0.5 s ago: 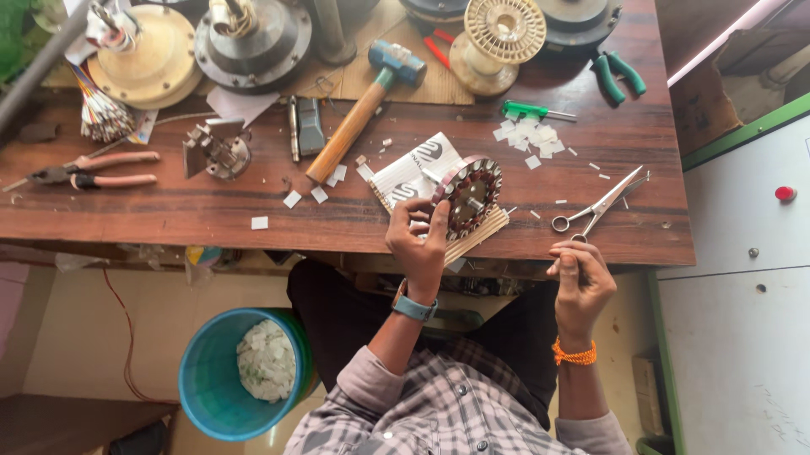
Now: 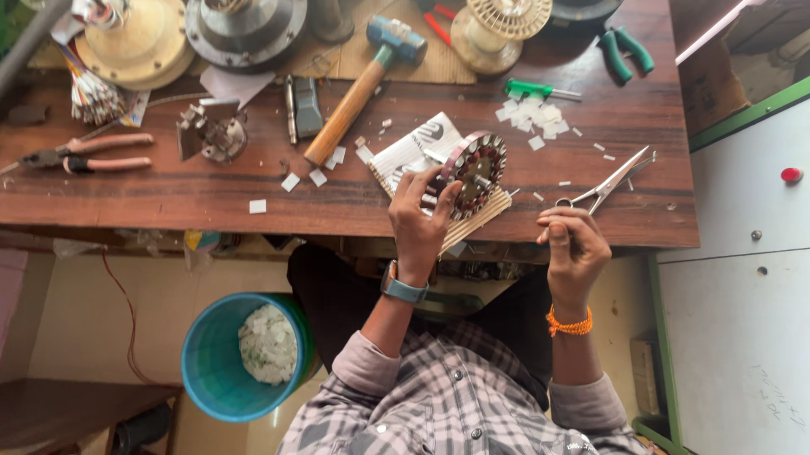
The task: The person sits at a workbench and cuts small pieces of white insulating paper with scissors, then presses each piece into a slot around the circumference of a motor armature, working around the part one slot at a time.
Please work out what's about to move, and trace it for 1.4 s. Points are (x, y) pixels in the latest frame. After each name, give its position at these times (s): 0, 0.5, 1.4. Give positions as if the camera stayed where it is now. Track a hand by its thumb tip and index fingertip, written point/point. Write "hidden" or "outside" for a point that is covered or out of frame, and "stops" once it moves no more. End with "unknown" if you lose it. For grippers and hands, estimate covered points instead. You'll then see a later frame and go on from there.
left hand: (457, 186)/(443, 167) (470, 196)/(459, 168) (468, 214)/(456, 174)
right hand: (553, 222)/(543, 221) (493, 222)/(499, 179) (492, 190)/(512, 162)

